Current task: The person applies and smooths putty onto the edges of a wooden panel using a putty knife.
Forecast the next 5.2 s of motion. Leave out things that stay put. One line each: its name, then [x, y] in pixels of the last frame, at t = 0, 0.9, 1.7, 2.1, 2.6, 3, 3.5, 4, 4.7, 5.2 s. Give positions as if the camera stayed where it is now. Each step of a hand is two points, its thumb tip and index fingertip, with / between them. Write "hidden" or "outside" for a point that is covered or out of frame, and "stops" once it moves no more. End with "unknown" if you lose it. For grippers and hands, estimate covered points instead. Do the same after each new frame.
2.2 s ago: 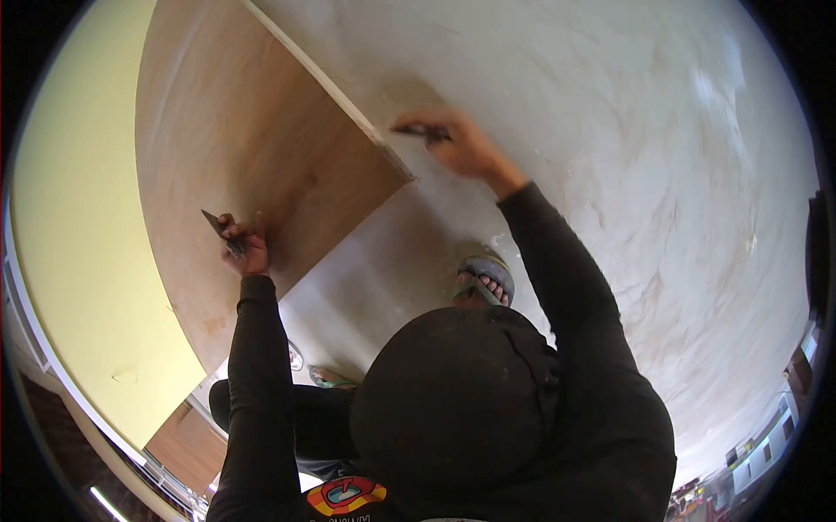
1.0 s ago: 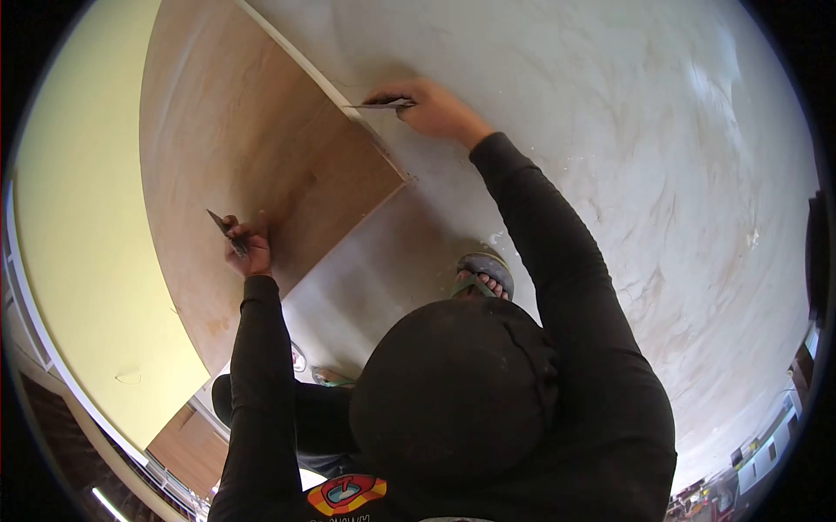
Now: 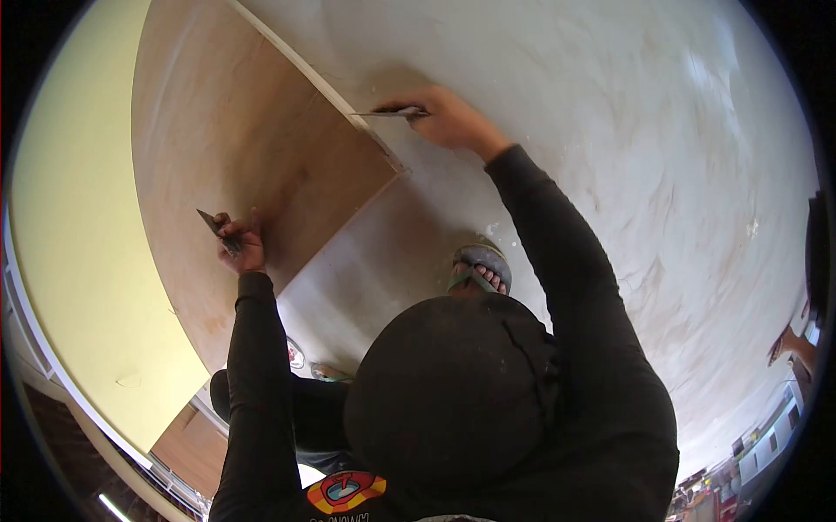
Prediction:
wide dark metal putty scraper: [217, 230] [217, 230] [318, 168] [354, 149] [346, 138] [344, 150] [237, 137] [255, 181] [253, 185] [257, 190]
smaller putty-smeared metal scraper: [391, 114] [423, 126] [430, 141] [405, 143] [433, 173] [454, 129] [445, 158] [405, 162] [400, 129] [405, 140]
left hand: [222, 235]/[217, 219] [220, 233]/[217, 220] [278, 173]/[286, 152] [337, 152]/[324, 124] [330, 144]/[319, 120] [319, 154]/[308, 127] [213, 158]/[200, 142] [233, 193]/[220, 176] [232, 197]/[223, 181] [238, 199]/[229, 183]
right hand: [422, 118]/[383, 109] [437, 137]/[398, 119] [467, 133]/[429, 117] [435, 186]/[402, 162] [450, 166]/[438, 163] [462, 136]/[457, 108] [449, 178]/[419, 150] [430, 171]/[399, 154] [406, 134]/[380, 128] [426, 144]/[391, 129]

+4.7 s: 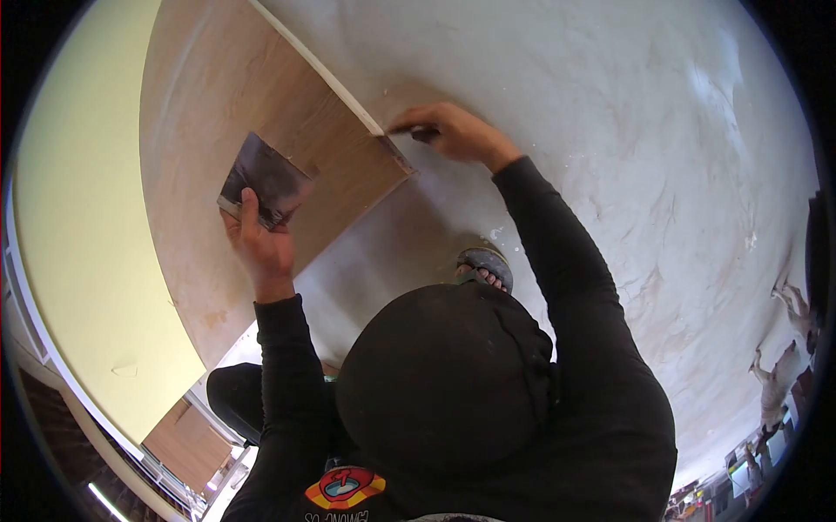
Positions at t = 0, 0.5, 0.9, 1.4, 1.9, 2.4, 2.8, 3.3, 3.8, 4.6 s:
smaller putty-smeared metal scraper: [411, 132] [416, 142] [438, 124] [412, 139] [382, 102] [376, 86] [400, 128] [395, 112] [399, 98] [453, 188]
right hand: [418, 137]/[393, 129] [437, 147]/[404, 131] [438, 124]/[410, 109] [424, 147]/[398, 138] [397, 105]/[369, 94] [382, 90]/[363, 79] [414, 130]/[387, 127] [413, 115]/[380, 103] [400, 103]/[373, 93] [454, 189]/[425, 187]

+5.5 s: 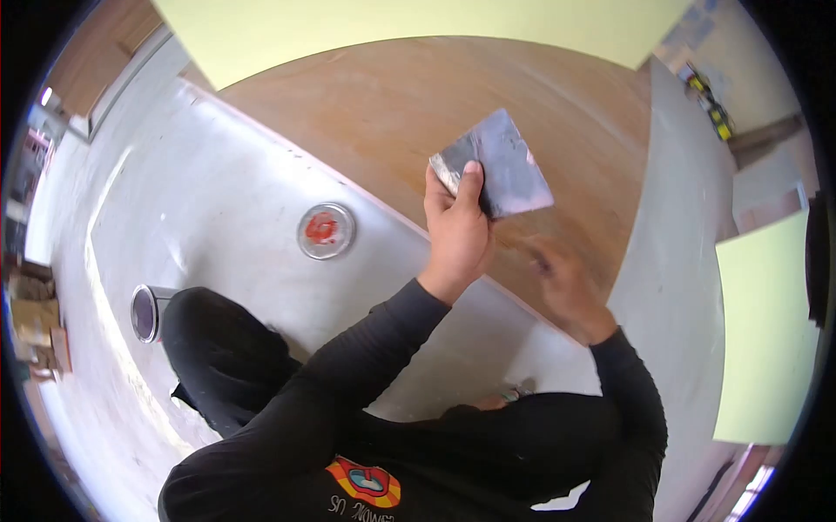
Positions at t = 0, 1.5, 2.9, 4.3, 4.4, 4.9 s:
wide dark metal putty scraper: [494, 166] [178, 107] [294, 170] [210, 332] [218, 325] [195, 315]
smaller putty-smeared metal scraper: [537, 258] [138, 132] [172, 193] [268, 365] [275, 342] [244, 280]
left hand: [469, 163]/[462, 152] [178, 116]/[183, 117] [289, 217]/[297, 198] [215, 347]/[221, 327] [230, 338]/[229, 319] [192, 320]/[185, 296]
right hand: [542, 258]/[536, 233] [135, 153]/[140, 119] [165, 233]/[158, 209] [245, 361]/[253, 324] [255, 339]/[269, 305] [228, 270]/[257, 268]

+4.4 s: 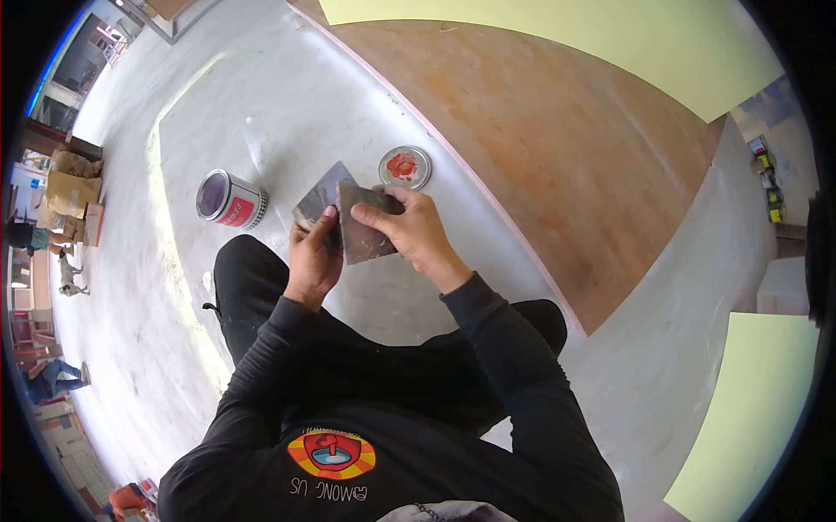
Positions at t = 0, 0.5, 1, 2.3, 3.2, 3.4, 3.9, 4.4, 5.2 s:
wide dark metal putty scraper: [323, 198] [294, 191] [269, 182] [269, 182] [243, 167] [230, 168] [222, 174] [214, 186] [246, 176]
smaller putty-smeared metal scraper: [367, 222] [344, 177] [292, 153] [290, 200] [283, 175] [286, 177] [253, 185] [243, 172] [215, 212]
left hand: [330, 210]/[333, 197] [290, 194]/[289, 175] [262, 180]/[270, 173] [268, 181]/[275, 180] [231, 169]/[238, 164] [218, 169]/[223, 164] [214, 173]/[217, 170] [210, 184]/[210, 181] [252, 166]/[258, 178]
right hand: [358, 212]/[369, 196] [337, 165]/[356, 172] [286, 161]/[306, 148] [292, 198]/[297, 182] [285, 176]/[288, 168] [283, 181]/[280, 165] [266, 203]/[244, 187] [258, 190]/[233, 177] [230, 228]/[208, 215]

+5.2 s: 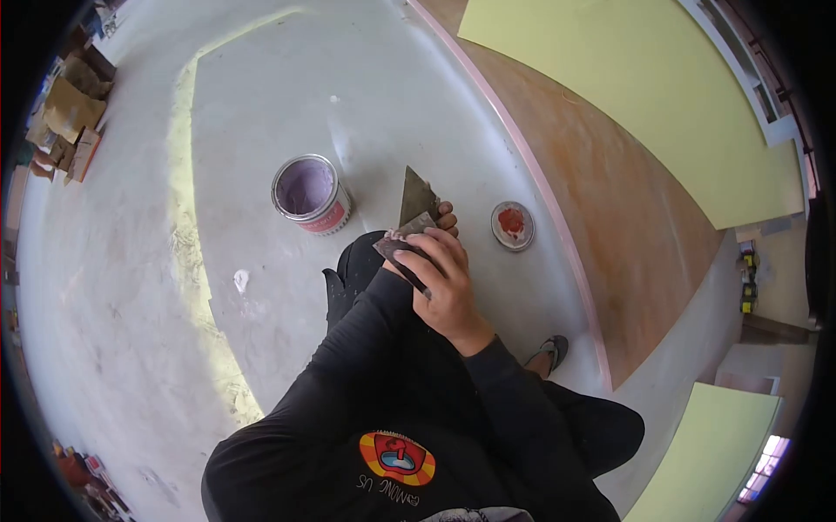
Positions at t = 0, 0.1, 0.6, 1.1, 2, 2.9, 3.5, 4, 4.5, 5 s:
wide dark metal putty scraper: [417, 200] [425, 199] [410, 196] [428, 200] [431, 208] [407, 203] [409, 212] [406, 211] [407, 213] [411, 217]
smaller putty-smeared metal scraper: [405, 248] [412, 242] [499, 212] [466, 230] [455, 236] [465, 233] [463, 211] [440, 223] [447, 220] [462, 222]
left hand: [426, 190]/[442, 213] [423, 193]/[449, 208] [395, 187]/[401, 187] [430, 203]/[422, 187] [428, 212]/[424, 203] [400, 205]/[389, 196] [402, 210]/[396, 201] [402, 212]/[390, 199] [400, 212]/[388, 203] [401, 216]/[402, 215]
right hand: [418, 274]/[403, 253] [426, 267]/[410, 243] [506, 207]/[509, 198] [474, 217]/[473, 220] [476, 239]/[469, 236] [468, 239]/[467, 223] [469, 217]/[474, 209] [453, 234]/[450, 218] [458, 221]/[461, 215] [475, 216]/[474, 214]

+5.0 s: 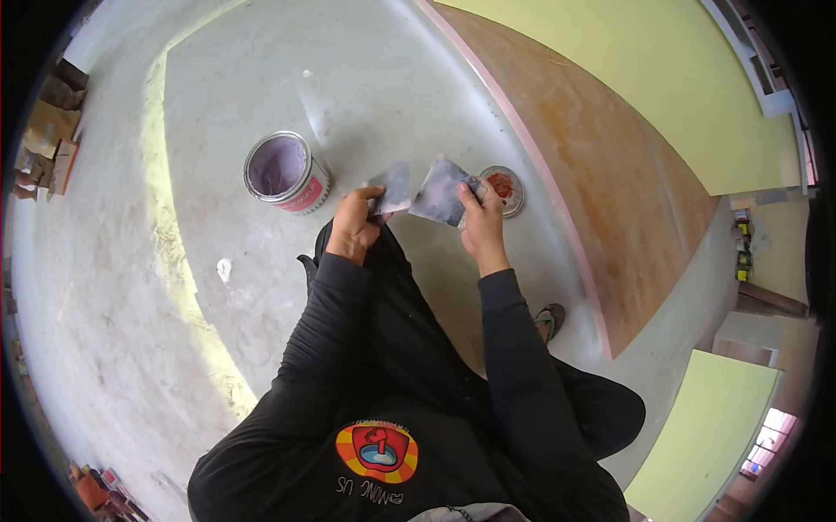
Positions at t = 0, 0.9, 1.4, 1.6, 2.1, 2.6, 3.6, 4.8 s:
wide dark metal putty scraper: [391, 188] [397, 185] [388, 188] [381, 191] [325, 182] [243, 227] [229, 171] [228, 252]
smaller putty-smeared metal scraper: [445, 191] [426, 227] [418, 195] [441, 176] [428, 187] [304, 177] [374, 206] [278, 183]
left hand: [380, 188]/[380, 186] [390, 184]/[386, 175] [382, 182]/[366, 168] [374, 185]/[358, 172] [316, 186]/[297, 180] [235, 234]/[222, 235] [225, 176]/[228, 166] [217, 263]/[216, 254]
right hand: [459, 183]/[458, 181] [434, 217]/[441, 210] [434, 217]/[421, 199] [436, 185]/[428, 170] [436, 176]/[447, 173] [312, 185]/[305, 174] [378, 197]/[377, 195] [284, 179]/[279, 169]

